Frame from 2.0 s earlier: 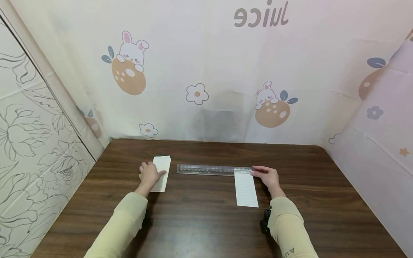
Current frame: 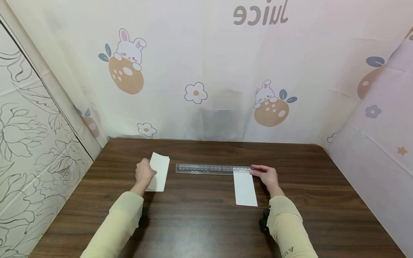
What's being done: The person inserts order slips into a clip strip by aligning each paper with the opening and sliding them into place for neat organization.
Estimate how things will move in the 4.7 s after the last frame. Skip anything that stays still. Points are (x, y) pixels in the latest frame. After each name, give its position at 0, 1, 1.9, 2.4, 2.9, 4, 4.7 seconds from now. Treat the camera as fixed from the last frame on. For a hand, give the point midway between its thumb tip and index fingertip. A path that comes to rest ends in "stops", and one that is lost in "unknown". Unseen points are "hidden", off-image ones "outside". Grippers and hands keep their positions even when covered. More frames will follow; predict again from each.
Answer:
white paper order slip: (157, 172) (155, 169) (152, 166) (156, 168) (162, 171) (168, 184) (171, 186)
left hand: (157, 170) (152, 164) (153, 158) (158, 159) (161, 166) (166, 180) (171, 184)

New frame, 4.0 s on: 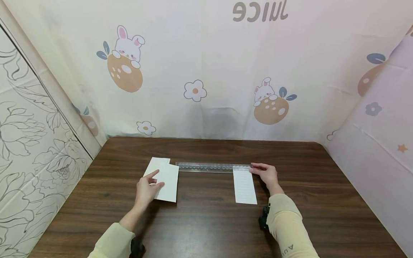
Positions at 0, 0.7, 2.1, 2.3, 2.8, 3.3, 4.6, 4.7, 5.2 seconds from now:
white paper order slip: (167, 182) (170, 185) (181, 183) (181, 183) (184, 181) (185, 180) (189, 180) stops
left hand: (166, 178) (170, 182) (181, 180) (181, 180) (183, 179) (185, 179) (189, 178) stops

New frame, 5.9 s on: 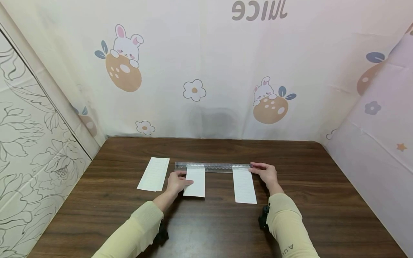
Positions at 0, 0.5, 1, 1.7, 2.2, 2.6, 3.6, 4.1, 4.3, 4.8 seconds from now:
white paper order slip: (195, 181) (196, 180) (198, 180) (199, 181) (200, 181) (204, 182) (207, 182) (210, 182) stops
left hand: (195, 179) (196, 179) (198, 179) (199, 178) (200, 179) (203, 178) (208, 179) (210, 179) stops

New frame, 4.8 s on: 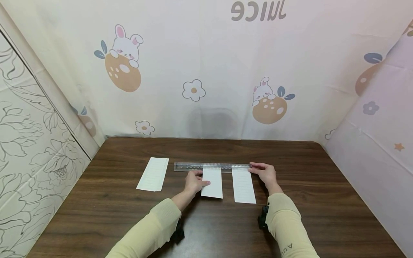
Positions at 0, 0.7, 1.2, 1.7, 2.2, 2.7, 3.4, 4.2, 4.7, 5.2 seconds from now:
white paper order slip: (212, 181) (214, 181) (216, 181) (218, 181) (219, 181) (220, 181) (221, 181) stops
left hand: (212, 179) (214, 178) (216, 178) (218, 178) (219, 179) (221, 179) stops

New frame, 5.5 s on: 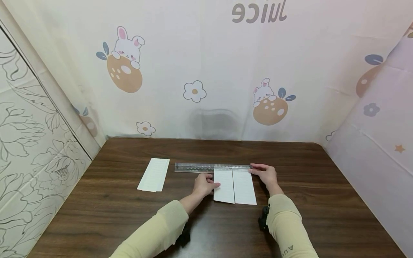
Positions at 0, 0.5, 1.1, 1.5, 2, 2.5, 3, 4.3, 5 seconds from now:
left hand: (222, 182) (210, 181) (185, 174) (169, 170) (160, 170) (157, 172) (155, 171) (152, 168) (153, 168)

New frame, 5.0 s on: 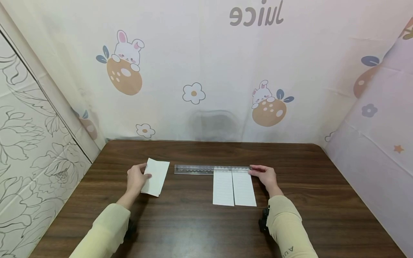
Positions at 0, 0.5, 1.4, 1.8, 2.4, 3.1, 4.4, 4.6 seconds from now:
white paper order slip: (153, 177) (155, 180) (164, 186) (168, 188) (175, 188) (179, 187) (184, 184) (184, 183)
left hand: (153, 170) (156, 173) (164, 181) (169, 184) (176, 184) (179, 182) (184, 180) (185, 180)

